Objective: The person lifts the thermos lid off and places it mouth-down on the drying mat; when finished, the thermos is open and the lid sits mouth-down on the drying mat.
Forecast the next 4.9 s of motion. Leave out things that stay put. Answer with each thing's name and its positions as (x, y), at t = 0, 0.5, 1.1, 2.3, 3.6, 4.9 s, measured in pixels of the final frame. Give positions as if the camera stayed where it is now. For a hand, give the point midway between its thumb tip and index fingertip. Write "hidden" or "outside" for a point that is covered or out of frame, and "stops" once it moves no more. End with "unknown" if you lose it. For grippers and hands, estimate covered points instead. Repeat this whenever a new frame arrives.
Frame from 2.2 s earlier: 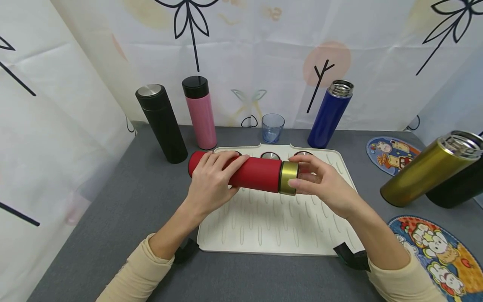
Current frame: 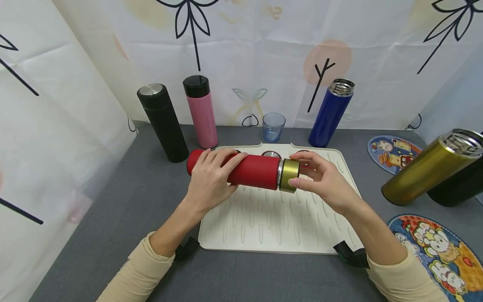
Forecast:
red thermos: (234, 168) (233, 167) (232, 164) (165, 155) (114, 158) (107, 162)
gold thermos lid: (289, 175) (290, 171) (295, 167) (279, 179) (244, 189) (231, 193)
left hand: (241, 170) (239, 169) (235, 165) (163, 154) (111, 155) (97, 164)
right hand: (290, 171) (292, 170) (295, 165) (278, 176) (239, 188) (227, 194)

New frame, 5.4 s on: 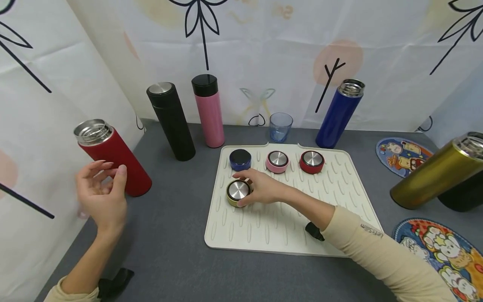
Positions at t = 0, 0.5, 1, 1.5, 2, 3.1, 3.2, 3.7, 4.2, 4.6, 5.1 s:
black thermos: (174, 129) (174, 129) (174, 129) (174, 129) (174, 126) (184, 131) (187, 133) (207, 145) (216, 158) (222, 161) (225, 162)
black lid with steel top: (162, 93) (162, 93) (162, 93) (162, 93) (162, 93) (184, 101) (195, 107) (236, 139) (263, 162) (273, 168) (277, 172)
left hand: (109, 164) (149, 150) (162, 133) (166, 124) (170, 120) (182, 123) (187, 126) (207, 144) (224, 157) (234, 161) (237, 164)
right hand: (234, 191) (238, 190) (250, 185) (266, 191) (275, 195) (283, 192) (283, 190) (284, 180) (281, 165) (280, 162) (281, 167)

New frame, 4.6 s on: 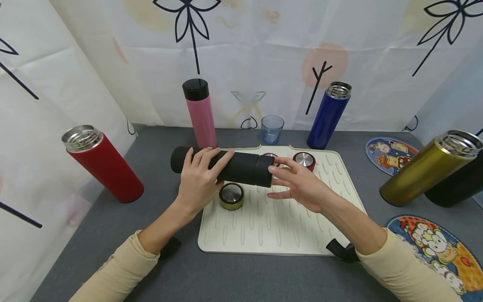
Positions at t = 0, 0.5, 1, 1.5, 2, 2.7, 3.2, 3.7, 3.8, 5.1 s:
black lid with steel top: (264, 170) (268, 174) (269, 172) (270, 171) (270, 170) (271, 172) (271, 170) (272, 171) (272, 171) (280, 168)
left hand: (226, 164) (229, 167) (230, 166) (230, 165) (230, 165) (230, 165) (229, 163) (230, 164) (230, 164) (219, 155)
right hand: (272, 163) (273, 169) (269, 175) (273, 160) (270, 167) (274, 161) (269, 169) (274, 161) (274, 162) (280, 160)

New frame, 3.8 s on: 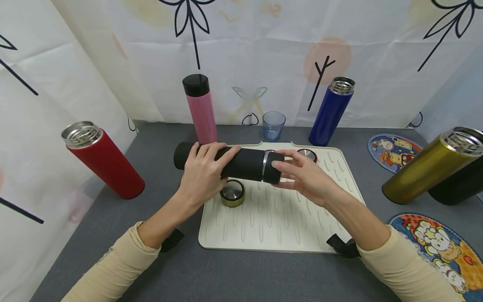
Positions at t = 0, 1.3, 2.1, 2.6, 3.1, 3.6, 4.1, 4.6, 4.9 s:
black thermos: (219, 161) (217, 152) (189, 128) (170, 124) (161, 124) (158, 124) stops
black lid with steel top: (273, 168) (281, 165) (275, 176) (272, 184) (271, 188) (274, 191) stops
left hand: (230, 160) (219, 152) (188, 131) (168, 123) (158, 121) (154, 122) (153, 123) unknown
right hand: (275, 158) (281, 157) (277, 171) (273, 179) (270, 185) (269, 190) stops

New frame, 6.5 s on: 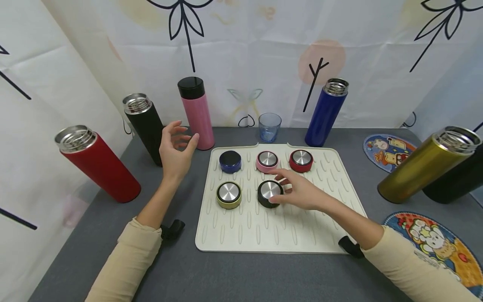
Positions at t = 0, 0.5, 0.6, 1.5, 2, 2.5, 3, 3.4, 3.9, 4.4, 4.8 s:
pink thermos: (198, 121) (198, 121) (198, 121) (199, 119) (198, 120) (202, 118) (210, 117) (221, 127) (227, 141) (233, 148) (234, 151)
all-black thermos lid: (191, 87) (191, 87) (191, 87) (191, 87) (191, 87) (198, 86) (221, 93) (245, 114) (270, 143) (280, 161) (282, 166)
left hand: (186, 129) (192, 127) (193, 125) (195, 114) (196, 113) (200, 111) (211, 115) (222, 126) (237, 142) (243, 150) (245, 153)
right hand: (269, 186) (280, 177) (283, 176) (293, 184) (293, 186) (291, 187) (291, 185) (292, 181) (288, 163) (286, 156) (286, 160)

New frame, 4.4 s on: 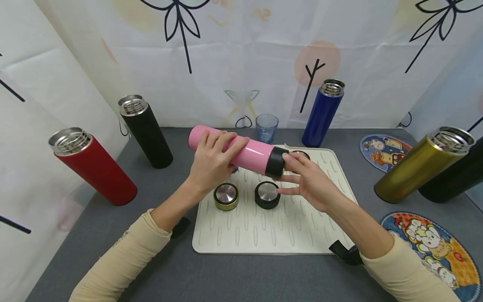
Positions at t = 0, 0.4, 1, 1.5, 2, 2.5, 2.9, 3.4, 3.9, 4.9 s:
pink thermos: (229, 149) (231, 153) (230, 155) (230, 154) (230, 154) (230, 155) (231, 153) (232, 155) (232, 157) (234, 160)
left hand: (240, 151) (242, 155) (241, 157) (242, 156) (241, 158) (240, 157) (242, 156) (242, 156) (242, 158) (244, 161)
right hand: (283, 157) (283, 161) (278, 171) (283, 158) (280, 163) (282, 158) (282, 160) (282, 164) (281, 170) (284, 177)

